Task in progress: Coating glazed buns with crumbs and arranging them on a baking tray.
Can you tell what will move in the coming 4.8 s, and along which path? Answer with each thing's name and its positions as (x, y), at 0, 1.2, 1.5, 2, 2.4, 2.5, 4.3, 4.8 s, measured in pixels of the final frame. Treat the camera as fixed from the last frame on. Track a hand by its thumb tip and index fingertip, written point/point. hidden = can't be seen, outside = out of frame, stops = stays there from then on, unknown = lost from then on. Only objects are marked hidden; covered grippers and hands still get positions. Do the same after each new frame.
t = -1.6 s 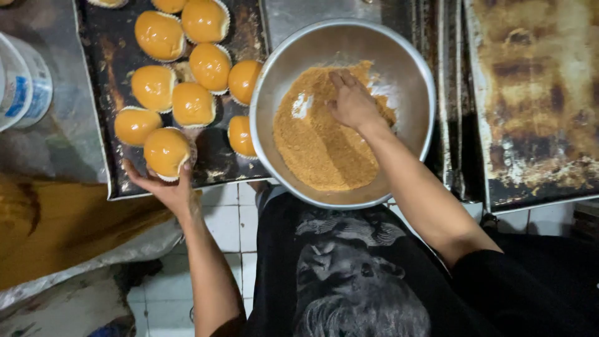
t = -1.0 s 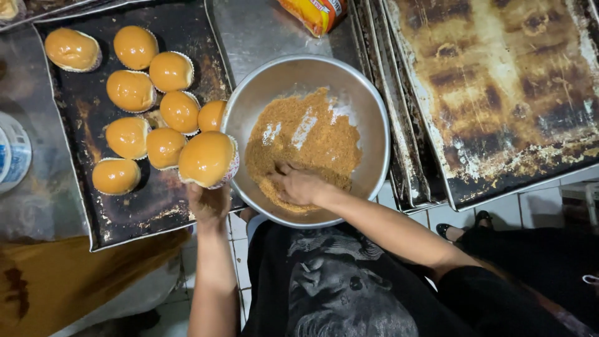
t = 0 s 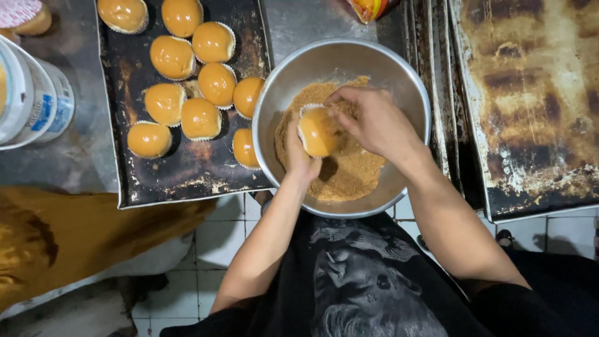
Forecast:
glazed bun in paper liner: (319, 131) (331, 142) (315, 133) (306, 127) (333, 145) (330, 145) hidden hidden
left hand: (297, 115)/(314, 111) (318, 119)/(331, 121) (298, 119)/(312, 120) (280, 116)/(299, 111) (324, 119)/(329, 121) (320, 119)/(328, 121) (328, 136)/(324, 115) (216, 155)/(189, 144)
right hand: (336, 120)/(327, 105) (353, 117)/(341, 102) (342, 128)/(332, 117) (342, 182)/(342, 172) (359, 120)/(351, 109) (349, 124)/(338, 116) unknown

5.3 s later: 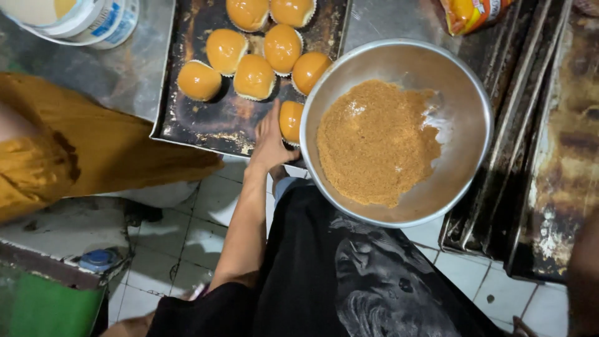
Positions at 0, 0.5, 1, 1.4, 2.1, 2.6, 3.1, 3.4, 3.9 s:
glazed bun in paper liner: (291, 122) (273, 112) (304, 114) (358, 113) (365, 120) (358, 113) (372, 137) (366, 124) (359, 120)
left hand: (300, 155)/(278, 100) (281, 136)/(242, 100) (270, 110)/(296, 89) (336, 93)/(349, 95) (339, 103)/(357, 104) (335, 97)/(354, 95) (369, 108)/(383, 116) (354, 102)/(368, 108) (342, 102)/(356, 100)

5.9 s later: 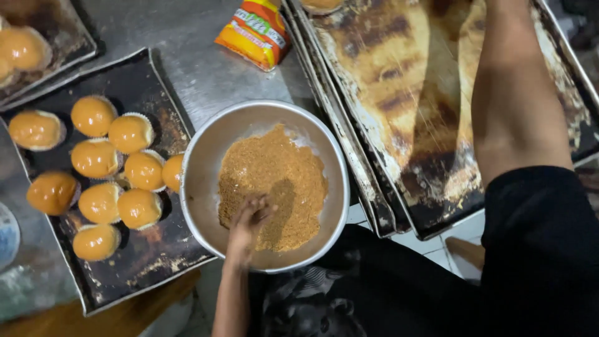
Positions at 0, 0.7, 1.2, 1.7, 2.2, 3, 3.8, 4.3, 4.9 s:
glazed bun in paper liner: (139, 209) (139, 209) (134, 208) (135, 235) (195, 188) (235, 183) (251, 191) (240, 183) (259, 182)
left hand: (256, 200)/(265, 194) (131, 234)/(128, 229) (150, 208)/(116, 224) (130, 258)/(102, 237) (148, 205)/(173, 178) (200, 187)/(219, 174) (228, 177)/(249, 171) (209, 183)/(227, 173) (235, 178)/(255, 168)

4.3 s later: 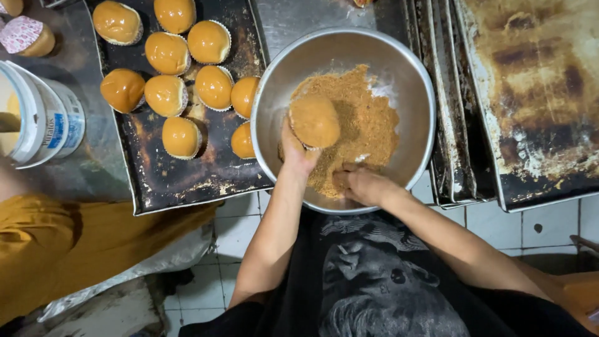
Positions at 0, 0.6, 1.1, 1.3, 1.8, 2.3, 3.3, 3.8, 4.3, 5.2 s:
glazed bun in paper liner: (314, 121) (331, 126) (319, 124) (313, 129) (339, 140) (320, 124) hidden hidden hidden hidden
glazed bun in paper liner: (243, 140) (243, 140) (243, 140) (243, 140) (243, 140) (243, 140) (243, 140) (243, 140) (243, 140) (203, 148)
left hand: (288, 112)/(306, 105) (311, 115)/(333, 109) (295, 114)/(316, 107) (290, 104)/(314, 104) (327, 113)/(340, 117) (304, 101)/(317, 101) (344, 133)/(344, 115) (265, 141)/(265, 134) (255, 166)/(222, 143) (177, 163)/(191, 137)
right hand: (342, 195)/(334, 180) (339, 130)/(332, 122) (351, 189)/(352, 185) (363, 186)/(363, 178) (362, 124)/(349, 115) (371, 152)/(364, 110) unknown

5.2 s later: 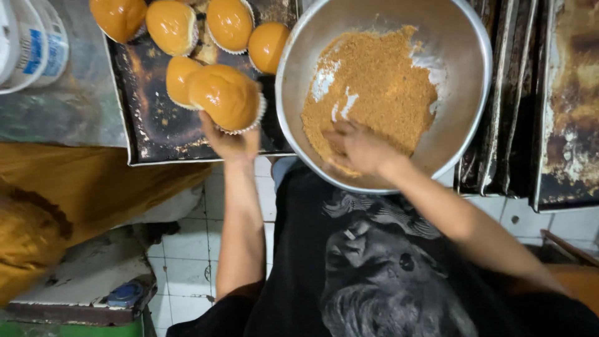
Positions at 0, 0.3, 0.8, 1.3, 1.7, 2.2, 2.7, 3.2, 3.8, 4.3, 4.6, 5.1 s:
glazed bun in paper liner: (226, 97) (300, 77) (366, 91) (348, 83) (359, 98) (358, 103) (353, 87) (342, 78) (356, 69) (340, 54) (343, 55) (352, 63)
left hand: (197, 111)/(213, 81) (267, 69)/(280, 53) (342, 72)/(358, 71) (318, 72)/(343, 63) (343, 71)/(373, 76) (342, 72)/(368, 73) (335, 57)/(360, 61) (330, 56)/(348, 54) (329, 60)/(356, 61) (308, 51)/(333, 45) (306, 48)/(332, 38) (316, 79)/(336, 73)
right hand: (330, 153)/(324, 134) (380, 122)/(374, 105) (397, 75)/(388, 66) (377, 154)/(366, 145) (411, 76)/(404, 66) (408, 65)/(405, 43) (351, 154)/(350, 144) (398, 101)/(396, 82) (372, 85)/(362, 76) (371, 137)/(367, 120) (369, 137)/(367, 126) (381, 84)/(369, 70)

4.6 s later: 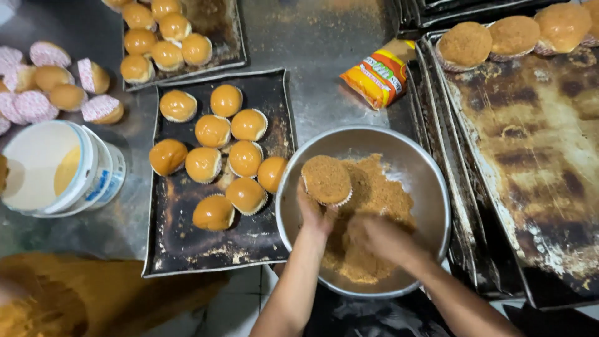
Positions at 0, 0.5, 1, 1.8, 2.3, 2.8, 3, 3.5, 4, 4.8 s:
glazed bun in paper liner: (327, 180) (333, 185) (346, 205) (314, 184) (337, 182) (352, 193) (454, 105) (470, 85) (474, 91) (474, 91)
left hand: (298, 177)/(318, 169) (309, 198)/(325, 193) (340, 191)/(338, 183) (287, 171)/(296, 166) (309, 179)/(316, 165) (316, 182)/(313, 168) (342, 205)/(338, 185) (250, 214)/(244, 209) (253, 228)/(207, 232) (231, 233)/(171, 219)
right hand: (354, 243)/(352, 233) (351, 200)/(340, 191) (369, 184)/(359, 175) (371, 213)/(362, 192) (325, 211)/(354, 150) (364, 205)/(369, 167) (447, 134)/(490, 90) (464, 108)/(501, 55) (352, 183)/(346, 160) (342, 196)/(348, 172)

